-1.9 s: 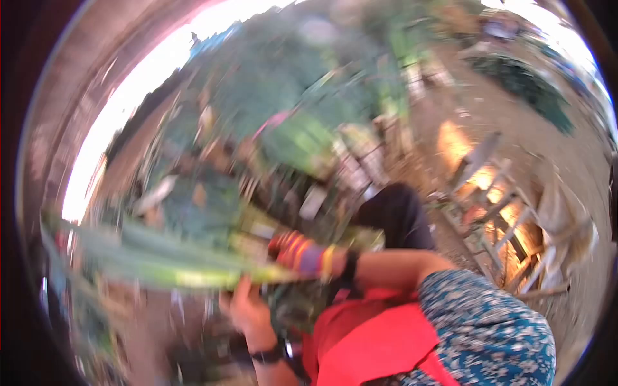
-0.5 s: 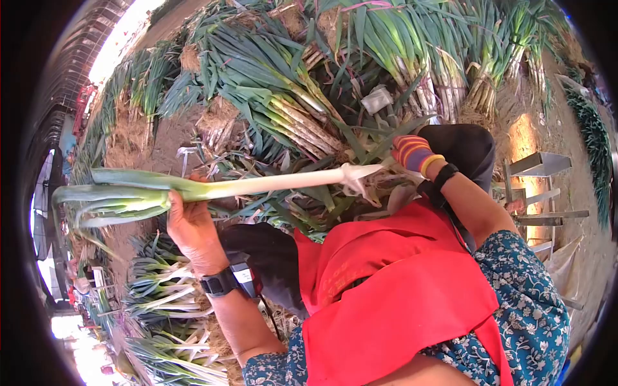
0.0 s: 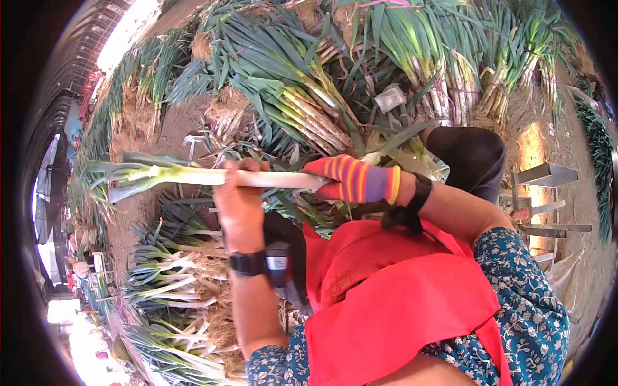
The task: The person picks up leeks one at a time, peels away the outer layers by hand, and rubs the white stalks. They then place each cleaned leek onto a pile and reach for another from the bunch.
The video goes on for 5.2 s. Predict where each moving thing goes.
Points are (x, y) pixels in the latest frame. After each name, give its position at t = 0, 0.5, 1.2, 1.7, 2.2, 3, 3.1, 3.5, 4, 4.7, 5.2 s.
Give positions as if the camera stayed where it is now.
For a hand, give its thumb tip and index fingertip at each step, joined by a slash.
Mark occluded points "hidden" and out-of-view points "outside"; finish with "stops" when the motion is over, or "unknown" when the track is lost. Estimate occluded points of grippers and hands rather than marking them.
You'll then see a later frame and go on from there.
leek with long white stalk: (205, 177) (201, 190) (186, 240) (145, 289) hidden hidden hidden hidden hidden hidden hidden
thick leek with broad leaves: hidden hidden hidden hidden (278, 100) (256, 97) (257, 113) (207, 125) (189, 145) (195, 173) (223, 168)
left hand: (225, 166)/(228, 163) (223, 176)/(224, 179) (191, 221)/(199, 222) (156, 273)/(156, 271) (176, 205)/(178, 200) (249, 131)/(251, 131) (248, 126)/(252, 128) (213, 134)/(223, 126) (186, 153)/(192, 149) (186, 167)/(195, 154) (223, 158)/(228, 150)
right hand: (323, 194)/(312, 176) (373, 181)/(377, 177) (319, 195)/(314, 185) (371, 167)/(371, 161) (328, 131)/(328, 120) (319, 178)/(323, 158) (336, 196)/(340, 175) (345, 198)/(340, 178) (317, 182)/(318, 163) (335, 176)/(334, 155) (248, 168)/(247, 151)

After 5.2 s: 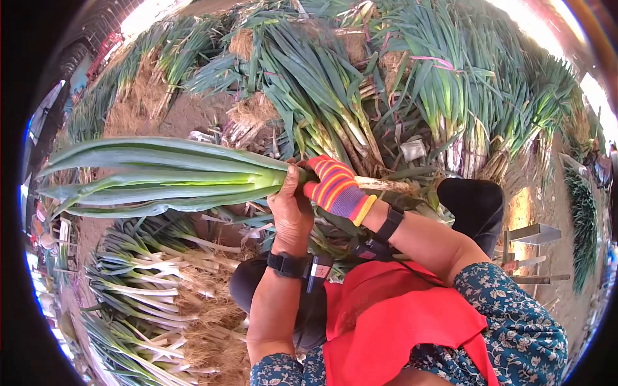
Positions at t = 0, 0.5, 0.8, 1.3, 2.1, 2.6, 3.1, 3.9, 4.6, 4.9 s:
thick leek with broad leaves: (266, 178) (260, 169) (265, 167) (238, 187) (234, 190) (249, 189) (219, 196) (229, 195) (230, 189) (233, 181)
left hand: (292, 168)/(293, 161) (272, 160)/(284, 155) (277, 165)/(293, 160) (212, 176)/(233, 173) (254, 177)/(254, 178) (235, 176)/(243, 179) (220, 187)/(217, 183) (246, 185)/(245, 183) (256, 176)/(260, 178) (255, 173)/(258, 175)
right hand: (307, 187)/(307, 168) (325, 183)/(326, 170) (340, 191)/(339, 187) (422, 199)/(422, 188) (382, 216)/(386, 209) (366, 202)/(353, 176) (407, 185)/(406, 169) (365, 193)/(368, 190) (312, 202)/(305, 182) (357, 233)/(355, 215)

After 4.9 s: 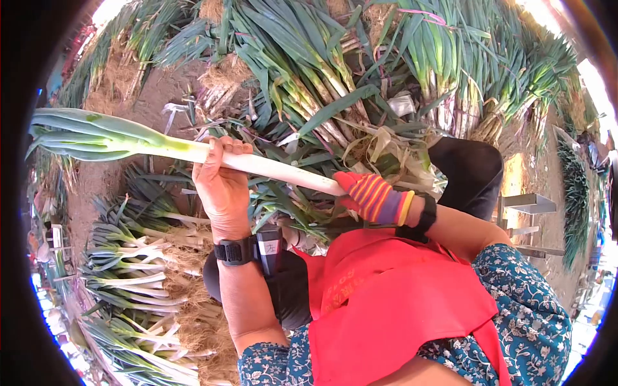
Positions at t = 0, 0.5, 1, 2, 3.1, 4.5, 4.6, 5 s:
thick leek with broad leaves: (196, 152) (188, 177) (105, 305) hidden hidden hidden hidden hidden
slender leek with narrow leaves: hidden hidden (309, 66) (349, 45) (237, 127) (222, 148) (226, 147) (261, 148)
left hand: (213, 140)/(218, 142) (191, 160)/(193, 163) (94, 311)/(81, 301) (321, 99)/(323, 101) (249, 129)/(243, 115) (231, 137)/(221, 137) (235, 136)/(225, 137) (284, 142)/(266, 136)
right hand: (341, 198)/(338, 178) (320, 202)/(316, 197) (355, 177)/(350, 165) (363, 108)/(360, 112) (271, 135)/(265, 118) (284, 148)/(279, 129) (289, 153)/(289, 143) (319, 177)/(321, 174)

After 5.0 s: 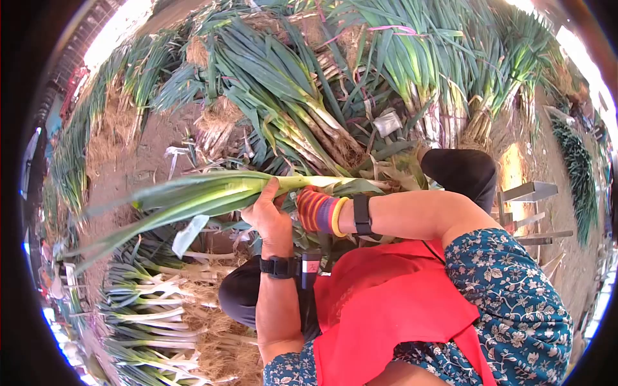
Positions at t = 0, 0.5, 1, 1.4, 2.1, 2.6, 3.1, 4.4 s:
slender leek with narrow leaves: (256, 186) (236, 194) (283, 183) (288, 204) (271, 224) (283, 224) (231, 229) (225, 240)
left hand: (273, 180)/(258, 176) (198, 205)/(199, 201) (255, 194)/(252, 178) (323, 202)/(308, 187) (278, 222)/(262, 210) (296, 222)/(282, 209) (175, 245)/(179, 239) (199, 229)/(201, 233)
right hand: (314, 205)/(315, 203) (400, 225)/(402, 221) (340, 196)/(341, 161) (338, 193)/(332, 184) (389, 168)/(389, 157) (353, 203)/(358, 199) (419, 154)/(420, 146) (423, 186)/(417, 173)

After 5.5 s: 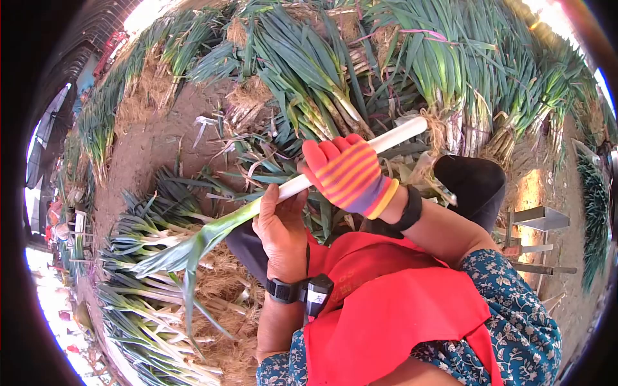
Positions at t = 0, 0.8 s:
slender leek with narrow leaves: (275, 196) (262, 204)
right hand: (312, 171)/(313, 152) (317, 184)/(320, 172)

